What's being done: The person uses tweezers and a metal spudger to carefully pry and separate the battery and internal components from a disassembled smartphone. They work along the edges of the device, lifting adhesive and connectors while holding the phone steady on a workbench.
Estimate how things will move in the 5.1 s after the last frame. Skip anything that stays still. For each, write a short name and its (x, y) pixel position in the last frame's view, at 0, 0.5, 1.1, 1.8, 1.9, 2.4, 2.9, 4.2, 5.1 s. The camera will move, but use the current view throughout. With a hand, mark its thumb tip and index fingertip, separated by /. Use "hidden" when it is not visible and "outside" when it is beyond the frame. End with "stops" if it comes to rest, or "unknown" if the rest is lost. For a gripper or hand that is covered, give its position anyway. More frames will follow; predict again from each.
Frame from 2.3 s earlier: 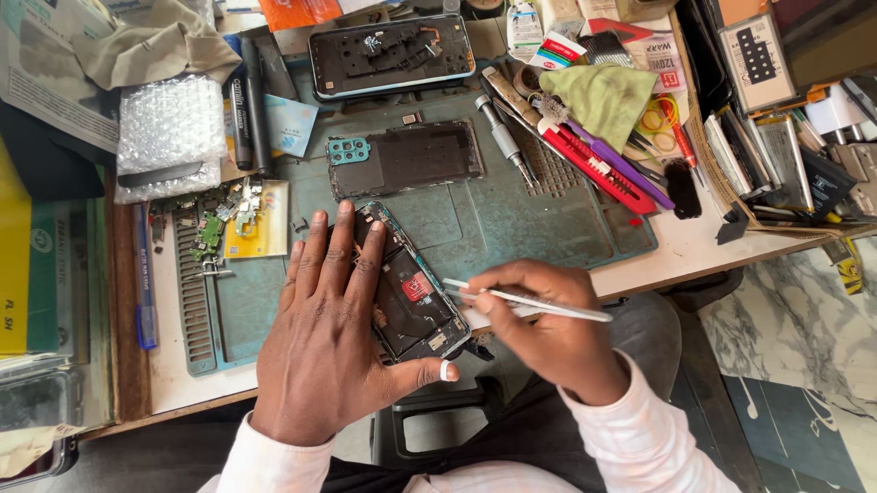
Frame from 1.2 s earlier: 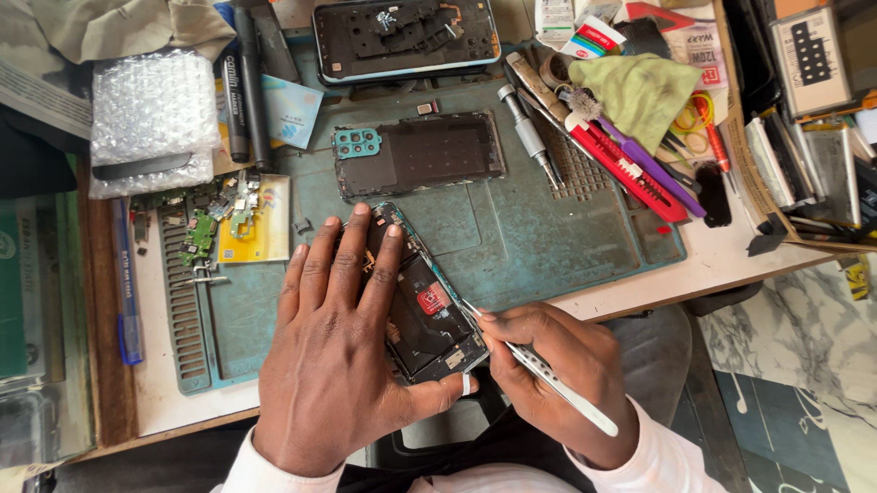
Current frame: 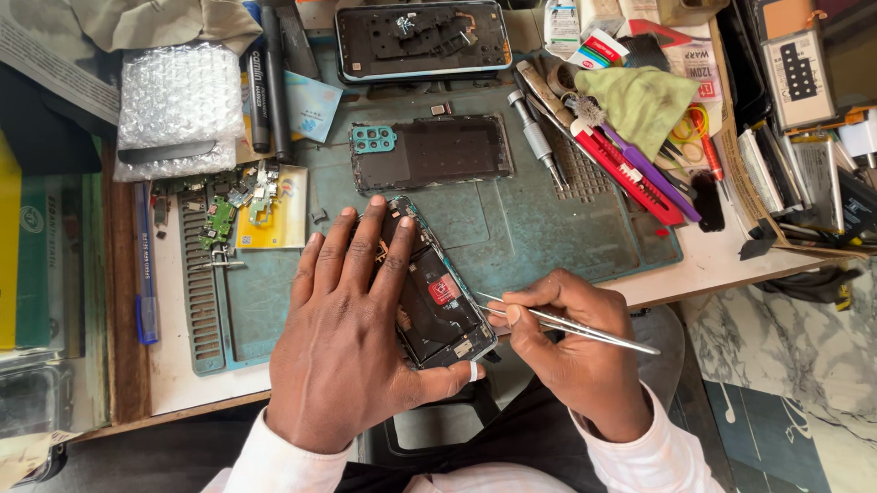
silver metal tweezers: (566, 325) (550, 309) (540, 305) (540, 304) (538, 305) (546, 305) (527, 348) (526, 286) (551, 263)
right hand: (512, 309)/(509, 304) (496, 299)/(498, 296) (493, 297)/(491, 287) (489, 297)/(489, 289) (491, 296)/(490, 290) (494, 297)/(490, 293) (483, 317)/(486, 306) (478, 300)/(482, 275) (516, 278)/(522, 249)

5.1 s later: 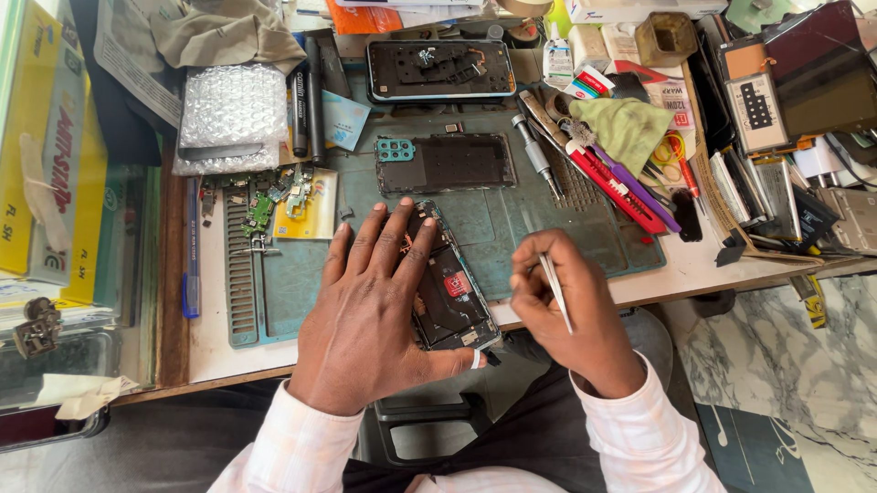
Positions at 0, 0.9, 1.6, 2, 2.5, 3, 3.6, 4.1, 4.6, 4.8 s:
silver metal tweezers: (548, 271) (567, 291) (552, 333) (547, 337) (545, 336) (533, 356) (538, 348) (540, 351) (530, 360) (529, 361)
left hand: (483, 365)/(423, 218) (480, 369)/(418, 221) (472, 370)/(413, 224) stops
right hand: (516, 285)/(521, 257) (533, 290)/(525, 263) (498, 324)/(504, 307) (494, 325)/(504, 317) (494, 324)/(495, 313) (485, 329)/(498, 322) (488, 324)/(499, 320) (490, 333)/(500, 323) stops

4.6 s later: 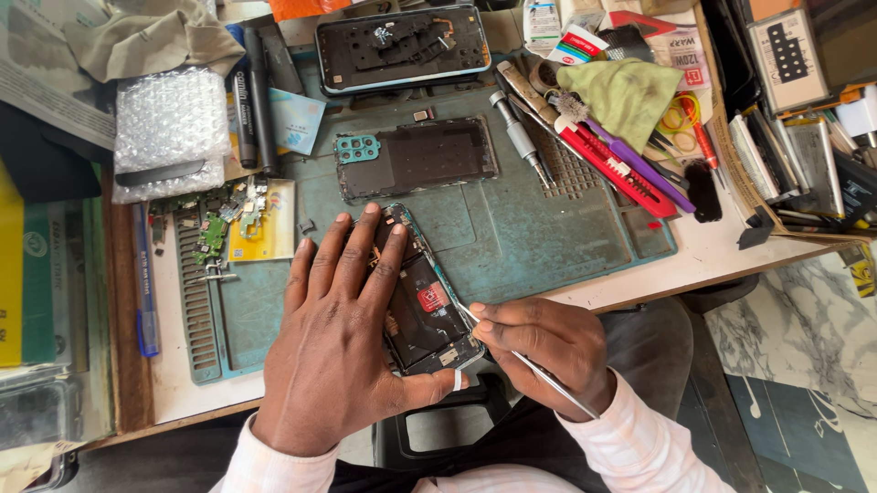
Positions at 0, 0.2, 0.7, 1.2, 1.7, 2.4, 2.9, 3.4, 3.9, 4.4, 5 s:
silver metal tweezers: (529, 362) (528, 363) (536, 351) (537, 349) (534, 343) (525, 351) (518, 338) (532, 339) (522, 347) (535, 331) (527, 341)
right hand: (480, 332)/(493, 329) (479, 333)/(493, 330) (483, 328)/(491, 321) (486, 324)/(493, 320) (483, 324)/(490, 317) (469, 325)/(484, 317) (468, 312)/(478, 299) (472, 315)/(486, 309) (463, 318)/(482, 310) (475, 312)/(482, 297) (466, 313)/(484, 308)

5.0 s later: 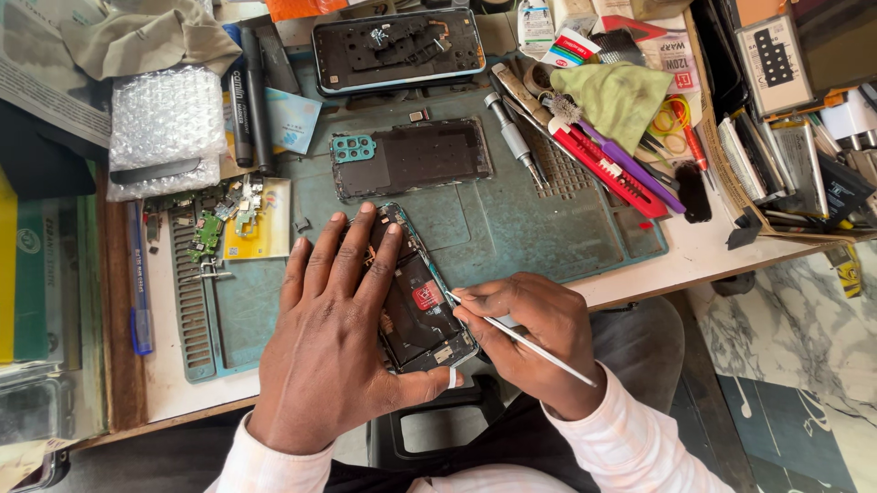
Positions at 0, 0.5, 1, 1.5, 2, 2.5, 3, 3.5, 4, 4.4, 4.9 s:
silver metal tweezers: (521, 340) (528, 333) (523, 338) (527, 332) (525, 341) (524, 331) (522, 345) (526, 331) (521, 334) (538, 325) (562, 324)
right hand: (460, 312)/(479, 307) (465, 310)/(476, 301) (462, 311)/(478, 306) (465, 308)/(479, 297) (460, 312)/(477, 306) (465, 307)/(475, 294) (458, 314)/(478, 309) (462, 315)/(474, 293) (462, 307)/(475, 295) (481, 297)/(489, 284) (498, 309)/(511, 293)

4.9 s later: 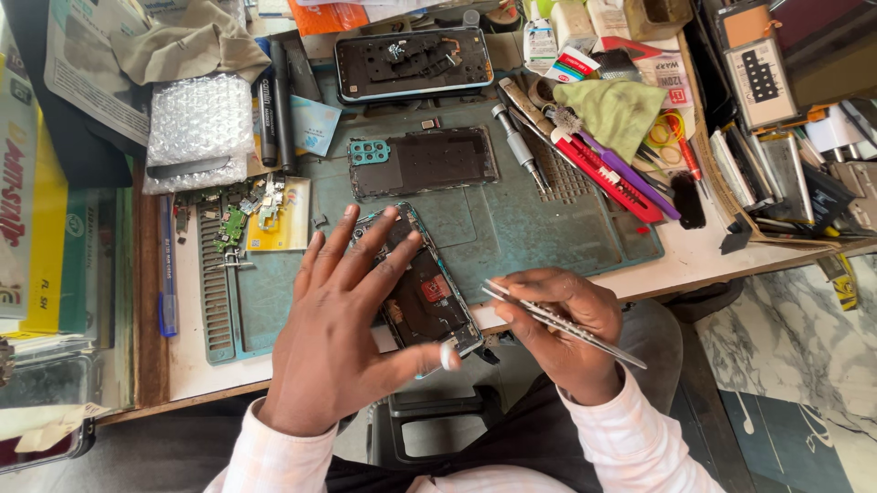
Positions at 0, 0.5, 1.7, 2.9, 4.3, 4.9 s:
silver metal tweezers: (563, 325) (573, 353) (533, 324) (534, 341) (532, 343) (524, 339)
left hand: (459, 367)/(409, 237) (483, 395)/(481, 381) (458, 381)/(380, 213) (463, 387)/(381, 219) (455, 394)/(389, 220) (452, 393)/(389, 221)
right hand: (501, 310)/(514, 294) (536, 383)/(545, 363) (483, 315)/(488, 304) (480, 323)/(482, 308) (476, 329)/(482, 315) (471, 321)/(478, 310)

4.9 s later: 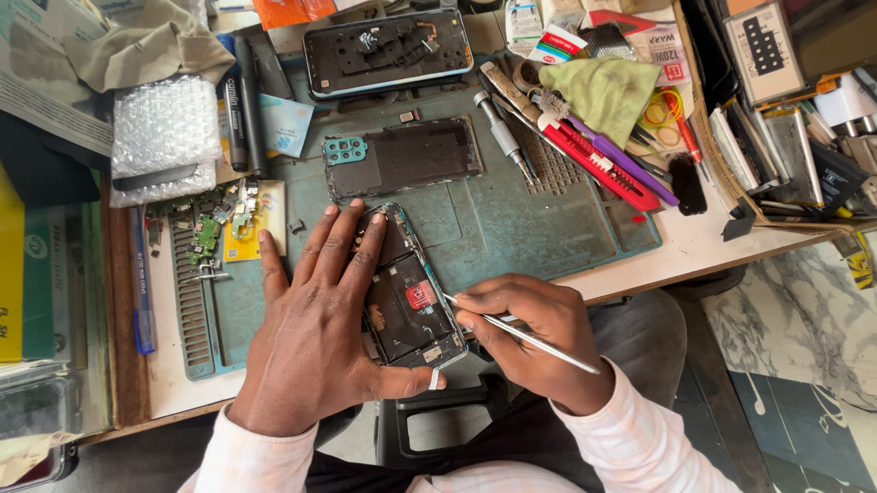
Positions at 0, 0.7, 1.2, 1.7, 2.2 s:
silver metal tweezers: (521, 334) (515, 329) (530, 325) (566, 229) (535, 193)
left hand: (447, 393)/(375, 219) (440, 391)/(371, 218) (444, 398)/(376, 223) (447, 382)/(375, 218) (452, 367)/(376, 214)
right hand: (463, 319)/(470, 307) (460, 320)/(467, 301) (478, 320)/(476, 303) (546, 263)/(585, 242) (558, 150)/(573, 149)

